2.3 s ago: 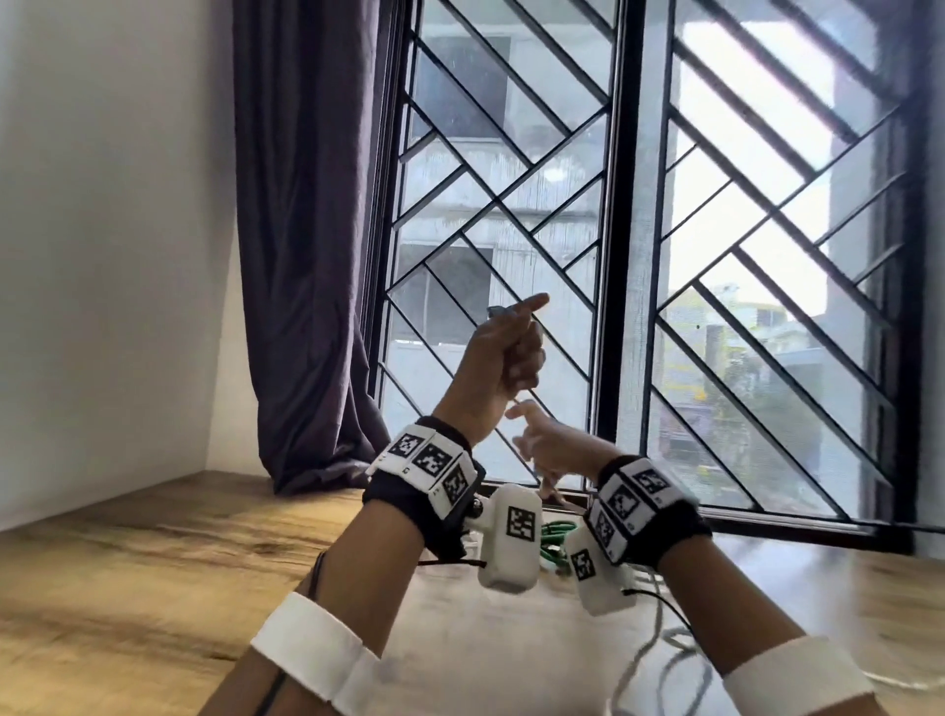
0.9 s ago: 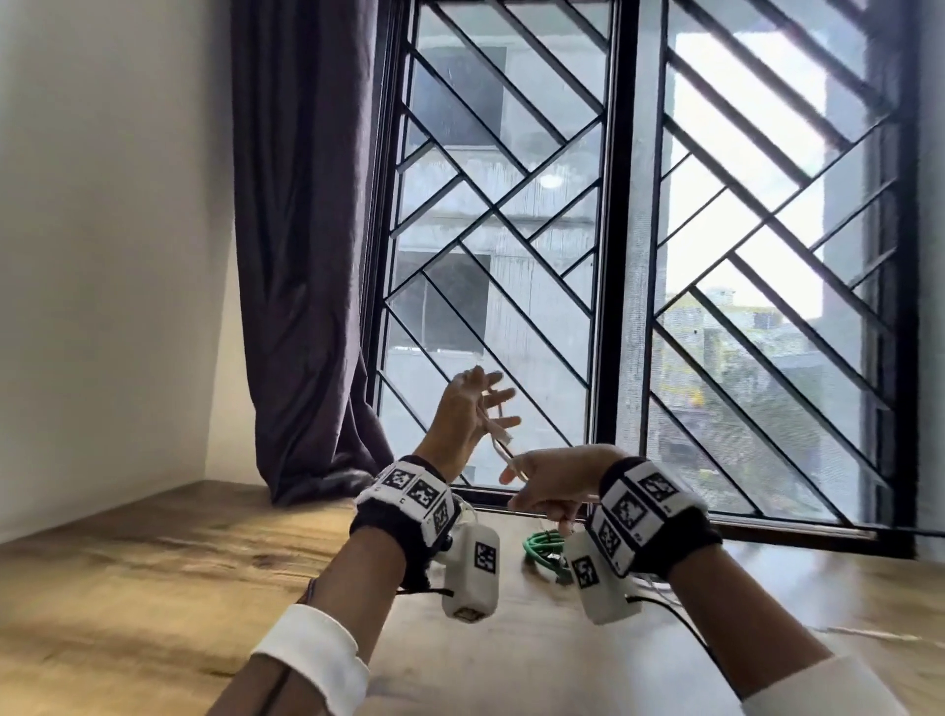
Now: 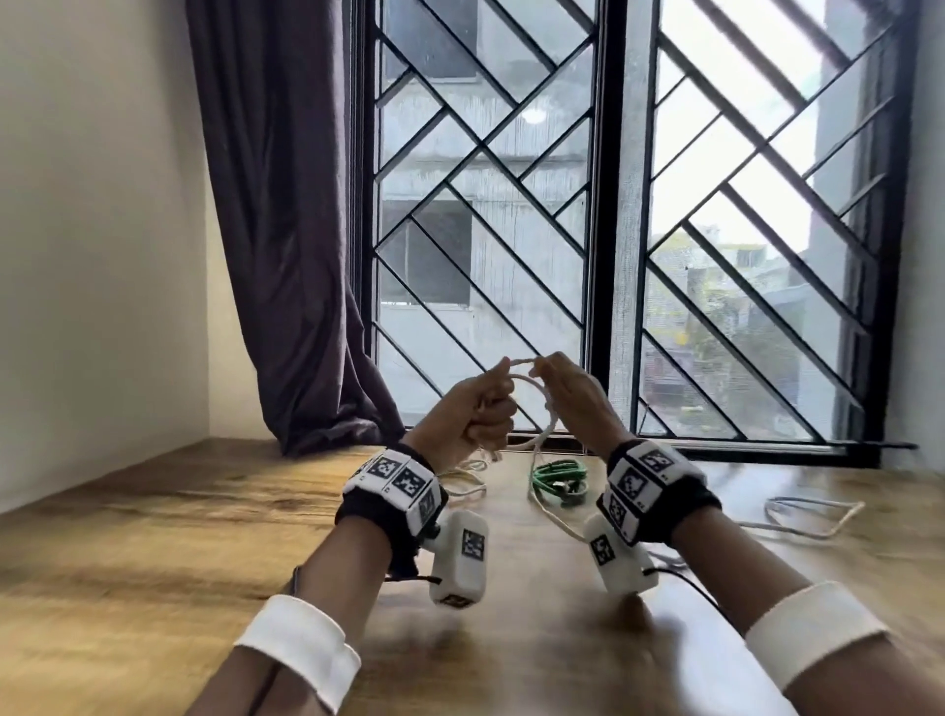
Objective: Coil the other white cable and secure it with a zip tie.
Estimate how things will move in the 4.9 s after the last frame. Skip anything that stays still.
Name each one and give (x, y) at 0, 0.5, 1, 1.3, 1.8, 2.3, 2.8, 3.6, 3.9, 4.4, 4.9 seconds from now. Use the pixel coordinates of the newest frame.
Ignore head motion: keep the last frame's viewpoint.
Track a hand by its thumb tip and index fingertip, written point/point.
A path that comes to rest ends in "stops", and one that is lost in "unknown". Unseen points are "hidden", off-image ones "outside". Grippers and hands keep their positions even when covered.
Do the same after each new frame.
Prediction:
white cable: (543, 413) (476, 376) (444, 370) (520, 404) (490, 354) (432, 360) (470, 349) (484, 337) (461, 343) (415, 366) (516, 397)
left hand: (507, 360)/(489, 399) (426, 327)/(450, 337) (470, 367)/(471, 371) (515, 351)/(512, 401) (465, 319)/(479, 335) (442, 326)/(450, 336) (505, 331)/(495, 372) (436, 292)/(444, 335) (421, 302)/(464, 304) (459, 343)/(447, 337) (524, 344)/(522, 405)
right hand: (536, 359)/(538, 379) (518, 500)/(510, 482) (493, 398)/(509, 404) (544, 356)/(562, 368) (539, 390)/(543, 421) (500, 408)/(515, 414) (511, 364)/(534, 357) (568, 354)/(573, 354) (519, 403)/(510, 394) (501, 424)/(517, 411) (567, 364)/(584, 352)

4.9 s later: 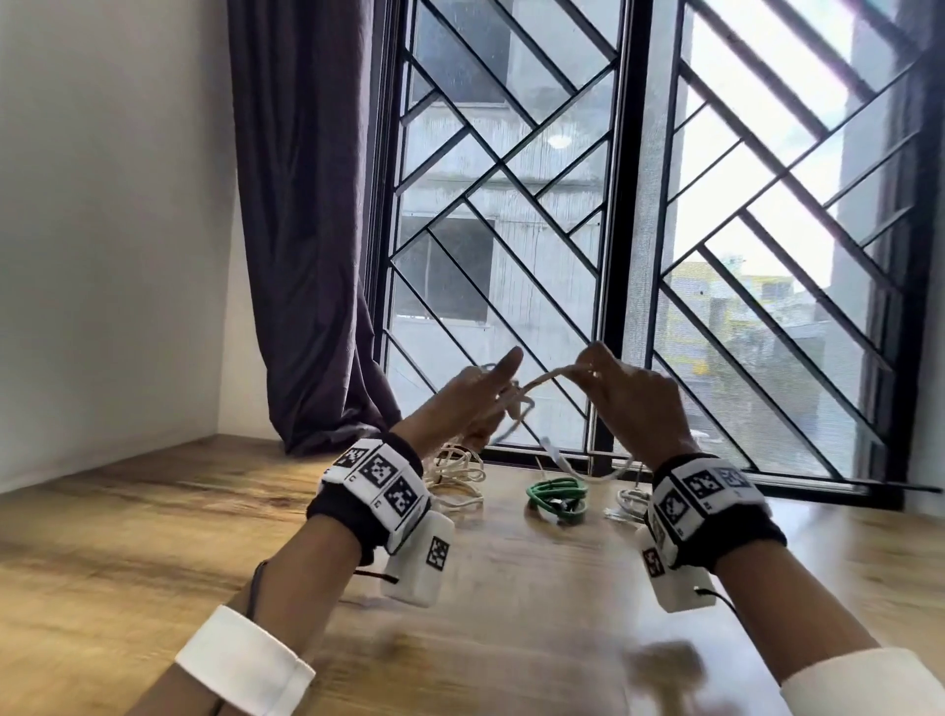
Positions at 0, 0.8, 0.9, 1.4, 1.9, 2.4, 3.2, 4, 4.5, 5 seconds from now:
white cable: (512, 406) (464, 377) (442, 371) (438, 384) (493, 399) (506, 434) (541, 452) (701, 468) (762, 482) (829, 498)
left hand: (522, 353)/(517, 414) (470, 337)/(481, 343) (463, 341)/(480, 344) (483, 377)/(479, 372) (507, 364)/(514, 392) (511, 363)/(529, 418) (546, 373)/(550, 430) (674, 401)/(687, 445) unknown
right hand: (565, 376)/(585, 367) (503, 481)/(479, 408) (495, 476)/(472, 440) (465, 410)/(479, 446) (508, 376)/(517, 409) (504, 374)/(520, 397) (548, 359)/(547, 412) (698, 408)/(705, 448) unknown

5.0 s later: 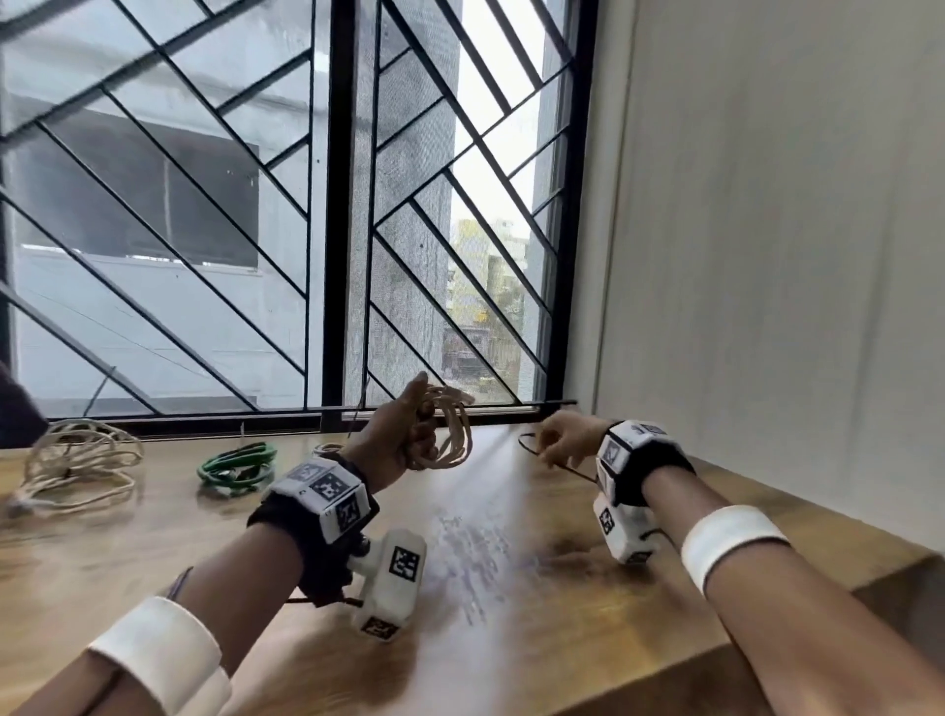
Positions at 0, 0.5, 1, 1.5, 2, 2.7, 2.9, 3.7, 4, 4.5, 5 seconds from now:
white cable: (443, 428) (329, 395) (224, 392) (211, 445) (153, 418) (177, 439) (197, 435) (182, 436) (142, 434) (166, 444) (184, 473)
black zip tie: (561, 465) (399, 340) (145, 378) (132, 459) outside (15, 508) (33, 500) (30, 445) (26, 461) (2, 495) outside
left hand: (422, 371)/(420, 411) (295, 332)/(305, 385) (180, 334)/(236, 352) (189, 383)/(220, 399) (100, 365)/(147, 379) (124, 361)/(177, 415) (165, 387)/(192, 428) (161, 381)/(186, 389) (117, 378)/(140, 405) (162, 385)/(158, 418) (210, 411)/(228, 408)
right hand: (547, 462)/(547, 461) (464, 358)/(457, 333) (309, 389)/(290, 401) (297, 434)/(276, 460) (239, 426)/(228, 467) (224, 449)/(212, 486) (224, 454)/(217, 475) (202, 454)/(192, 455) (218, 406)/(211, 398) (272, 375)/(261, 383) (225, 433)/(211, 454)

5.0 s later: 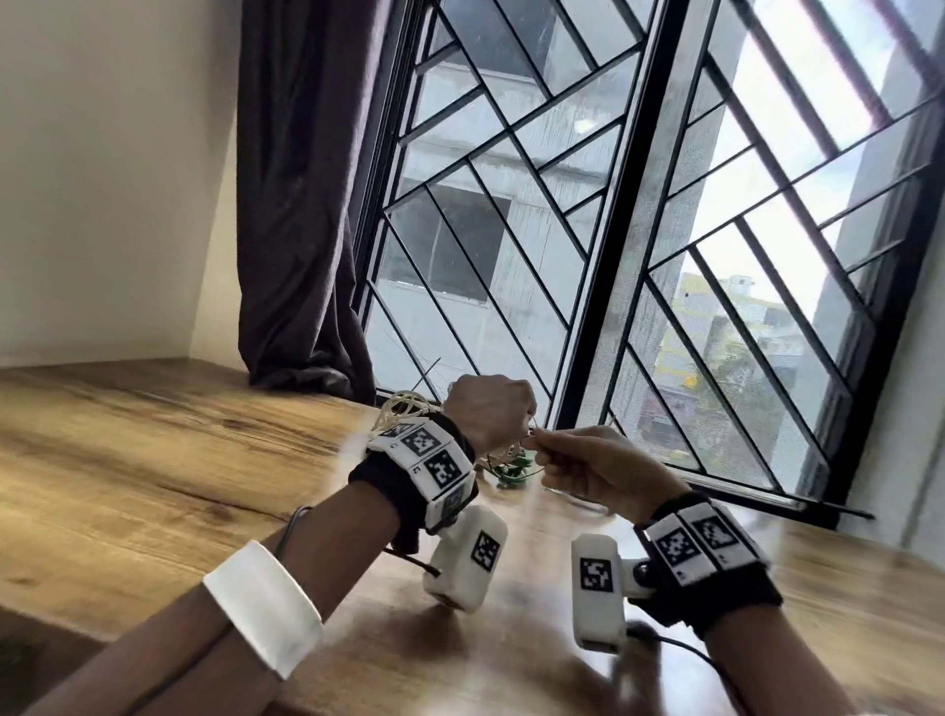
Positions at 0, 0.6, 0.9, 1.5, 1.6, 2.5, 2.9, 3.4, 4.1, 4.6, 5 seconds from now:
white cable: (495, 455) (524, 464) (529, 461) (520, 446) stops
black zip tie: (529, 430) (542, 394) (537, 395) (548, 419) (545, 406) (527, 387) (528, 390) (527, 390) (533, 396) (542, 398) (541, 399)
left hand: (526, 409)/(532, 410) (568, 413)/(562, 418) (559, 396)/(557, 418) (529, 386)/(538, 402) (530, 386)/(539, 402) (545, 390)/(537, 404) (544, 391)/(535, 405) (543, 393)/(538, 408) (544, 399)/(533, 412) stops
right hand: (539, 431)/(525, 445) (559, 411)/(557, 413) (546, 407)/(551, 410) (577, 395)/(571, 388) (560, 407)/(554, 395) (558, 406)/(553, 396) (559, 409)/(552, 393) (559, 408)/(551, 391) (552, 412)/(548, 394) stops

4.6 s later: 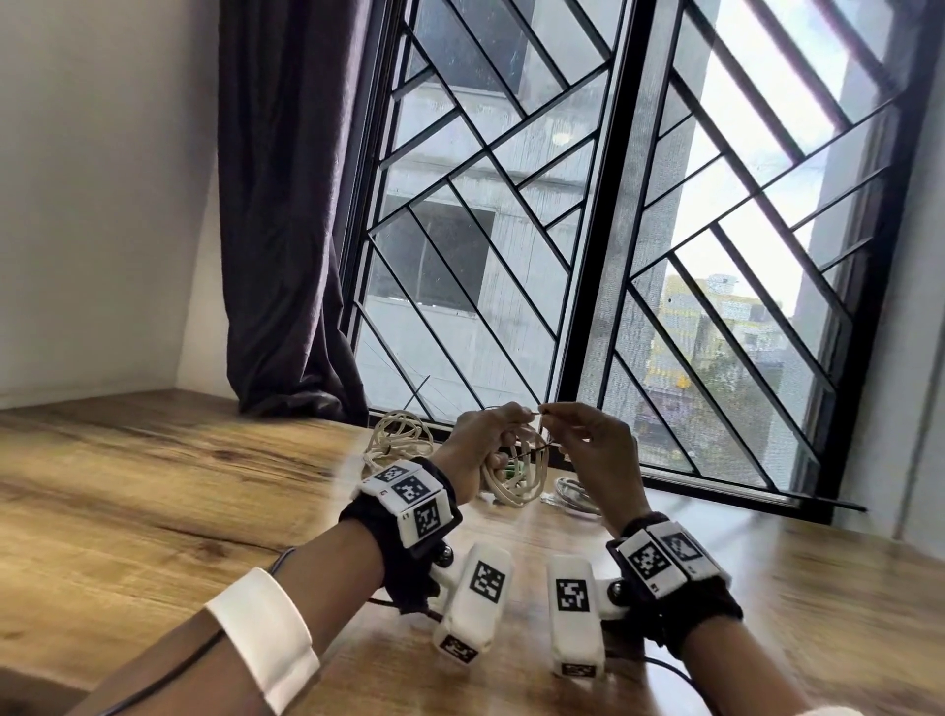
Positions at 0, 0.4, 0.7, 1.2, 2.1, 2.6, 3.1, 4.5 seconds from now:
white cable: (515, 465) (514, 466) (514, 464) (515, 465) (513, 465) (536, 478) (541, 488) (530, 493)
black zip tie: (532, 413) (530, 414) (532, 413) (533, 414) (534, 416) (564, 433) (579, 420) (572, 415)
left hand: (532, 412)/(527, 429) (533, 413)/(523, 429) (533, 412)/(522, 429) (533, 411)/(527, 426) (535, 415)/(532, 426) (559, 422)/(541, 424) (562, 433)/(572, 446) (550, 436)/(544, 450)
right hand: (543, 420)/(541, 410) (540, 421)/(537, 409) (542, 420)/(539, 409) (542, 420)/(541, 408) (539, 427)/(543, 416) (571, 417)/(571, 419) (606, 397)/(601, 401) (546, 432)/(543, 433)

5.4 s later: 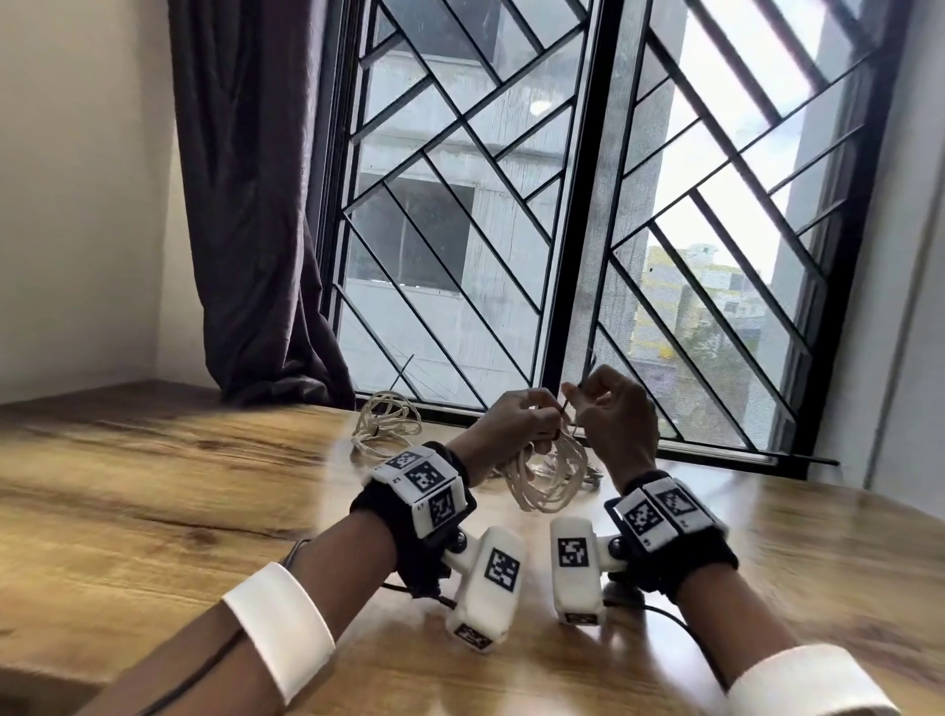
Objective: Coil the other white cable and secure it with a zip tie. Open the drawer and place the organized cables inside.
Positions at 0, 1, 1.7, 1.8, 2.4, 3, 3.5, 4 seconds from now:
white cable: (546, 469) (565, 476) (565, 477) (565, 477) (558, 482) (411, 435) (413, 468) (416, 442)
black zip tie: (573, 393) (581, 388) (584, 384) (586, 381) (585, 392) (417, 334) (397, 397) (388, 406)
left hand: (558, 421)/(568, 422) (572, 431)/(571, 428) (573, 433)/(563, 432) (573, 433)/(562, 433) (565, 436)/(560, 447) (407, 404)/(425, 418) (403, 433)/(401, 451) (412, 385)/(414, 402)
right hand: (564, 380)/(583, 403) (568, 389)/(588, 407) (576, 395)/(596, 413) (577, 397)/(592, 413) (567, 401)/(582, 415) (431, 428)/(415, 427) (426, 463)/(421, 469) (500, 423)/(502, 439)

